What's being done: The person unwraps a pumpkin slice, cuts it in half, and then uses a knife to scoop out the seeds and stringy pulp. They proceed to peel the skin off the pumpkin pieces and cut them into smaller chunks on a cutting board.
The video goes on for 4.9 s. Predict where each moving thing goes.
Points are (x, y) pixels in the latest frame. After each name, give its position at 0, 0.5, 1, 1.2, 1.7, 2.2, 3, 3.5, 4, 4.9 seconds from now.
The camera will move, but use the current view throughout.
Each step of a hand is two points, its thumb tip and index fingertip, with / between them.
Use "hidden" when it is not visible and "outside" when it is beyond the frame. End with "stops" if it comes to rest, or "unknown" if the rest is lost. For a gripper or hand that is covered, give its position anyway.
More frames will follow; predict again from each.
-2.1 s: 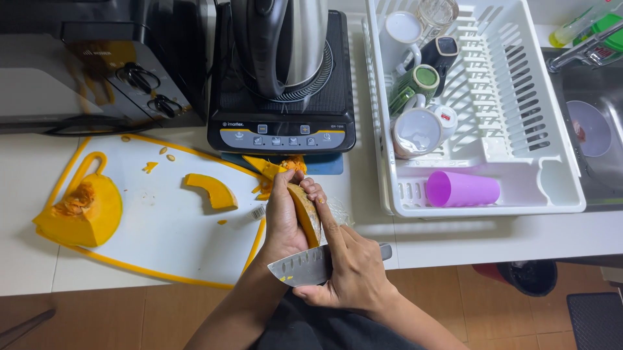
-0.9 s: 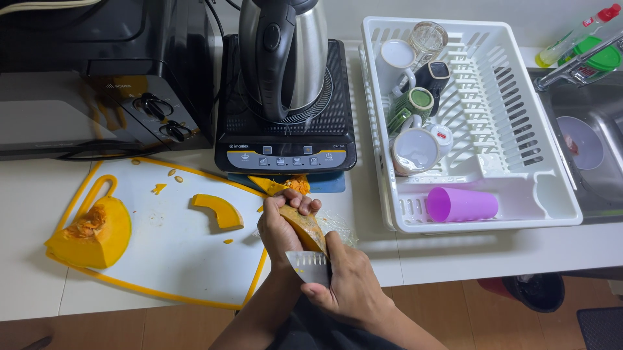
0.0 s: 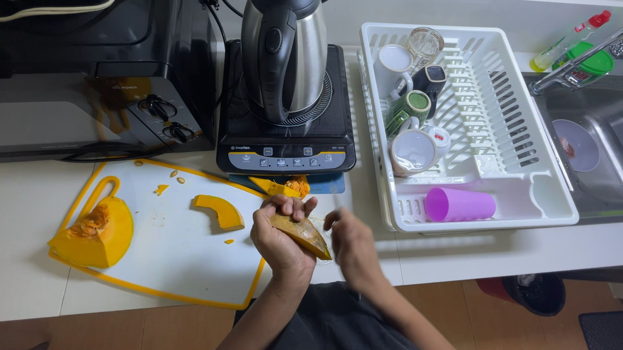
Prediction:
kitchen knife: (320, 246) (323, 257) (317, 257) (317, 261) (314, 258) (323, 220) (322, 242) (318, 238) (313, 233) (324, 227)
pumpkin wedge with brownish skin: (302, 235) (298, 209) (310, 210) (310, 214) (307, 218) (325, 252) (305, 202) (313, 204) stops
left hand: (271, 206)/(283, 206) (273, 186)/(296, 185) (291, 177)/(320, 182) (295, 184)/(317, 186) (285, 191)/(313, 191) (307, 215)/(330, 200) (290, 184)/(310, 185) (287, 203)/(306, 187) (284, 212)/(309, 194) (286, 208)/(310, 196)
right hand: (343, 224)/(329, 230) (310, 270)/(324, 196) (299, 273)/(332, 191) (295, 280)/(334, 191) (290, 279)/(328, 201) (309, 232)/(323, 202) (301, 259)/(317, 196) (300, 251)/(335, 173) (294, 244)/(328, 182) (309, 239)/(322, 186)

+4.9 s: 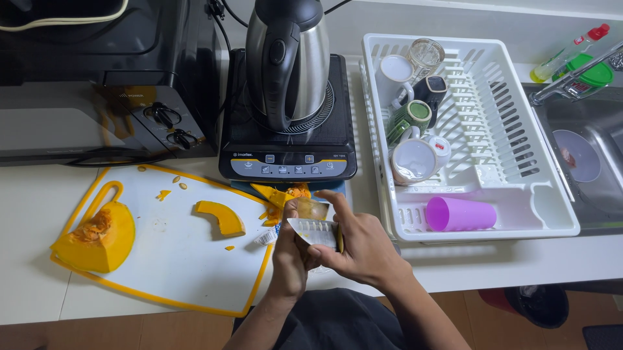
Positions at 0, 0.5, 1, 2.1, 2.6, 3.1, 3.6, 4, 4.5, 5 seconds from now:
kitchen knife: (323, 234) (321, 225) (336, 228) (333, 206) (326, 238) (299, 256) (292, 248) (292, 240) (313, 210) (312, 255)
pumpkin wedge with brownish skin: (311, 212) (316, 234) (310, 229) (309, 237) (281, 214) (289, 215) (289, 216) (290, 214) (300, 229) (297, 218)
left hand: (286, 215)/(310, 203) (297, 223)/(313, 210) (292, 205)/(315, 220) (297, 218)/(312, 232) (265, 191)/(284, 189) (267, 189)/(289, 192) (268, 201)/(287, 204) (263, 202)/(280, 203) (271, 212)/(289, 201) (265, 197)/(298, 196)
right hand: (309, 247)/(322, 193) (307, 240)/(335, 224) (329, 239)/(329, 191) (326, 228)/(334, 219) (312, 235)/(313, 206) (282, 270)/(309, 198) (276, 260)/(305, 208) (277, 255)/(308, 225) (308, 226)/(323, 224) (299, 270)/(314, 199)

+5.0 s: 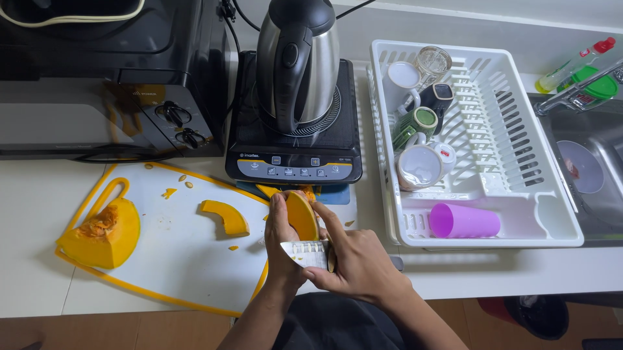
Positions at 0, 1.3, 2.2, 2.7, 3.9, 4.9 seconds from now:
kitchen knife: (315, 255) (308, 235) (318, 245) (319, 242) (336, 199) (300, 250)
pumpkin wedge with brownish skin: (302, 219) (312, 217) (315, 224) (316, 225) (322, 240) (301, 218)
left hand: (271, 196)/(303, 197) (298, 203)/(323, 193) (297, 208)/(321, 231) (299, 209)/(320, 233) (308, 208)/(335, 217) (278, 191)/(304, 194)
right hand: (303, 270)/(319, 200) (298, 248)/(327, 232) (305, 258)/(323, 187) (312, 251)/(315, 216) (328, 213)/(337, 212) (287, 267)/(315, 191)

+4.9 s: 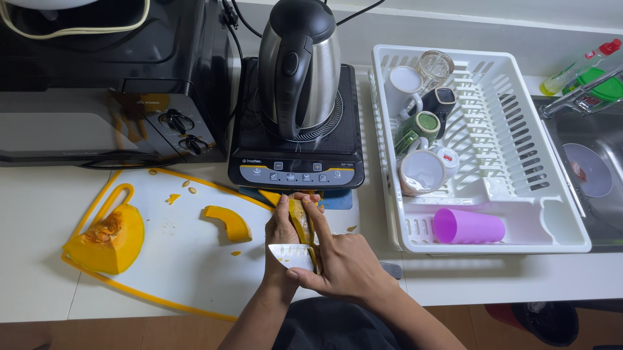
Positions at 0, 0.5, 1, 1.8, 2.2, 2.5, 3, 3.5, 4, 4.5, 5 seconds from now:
kitchen knife: (301, 257) (297, 259) (290, 252) (305, 230) (308, 241) (305, 255) (301, 252) (293, 236) (300, 234) (310, 245) (303, 245)
pumpkin wedge with brownish skin: (302, 224) (299, 227) (288, 226) (291, 219) (294, 219) (304, 222) (304, 222) (301, 217) (306, 215) (300, 214) (304, 217)
left hand: (278, 197)/(304, 199) (275, 203)/(303, 209) (261, 215)/(283, 213) (262, 206)/(292, 201) (267, 200)/(293, 191) (284, 199)/(308, 206) (296, 217)/(295, 199) (280, 211)/(303, 205) (294, 202)/(310, 212) (278, 193)/(307, 194) (287, 207)/(309, 212)
right hand: (287, 274)/(315, 196) (284, 277)/(309, 209) (280, 264)/(312, 214) (301, 246)/(318, 242) (303, 252)/(314, 205) (297, 268)/(313, 193) (289, 268)/(315, 195) (282, 247)/(309, 209) (293, 249)/(318, 194) (300, 258)/(321, 190) (291, 260)/(316, 199)

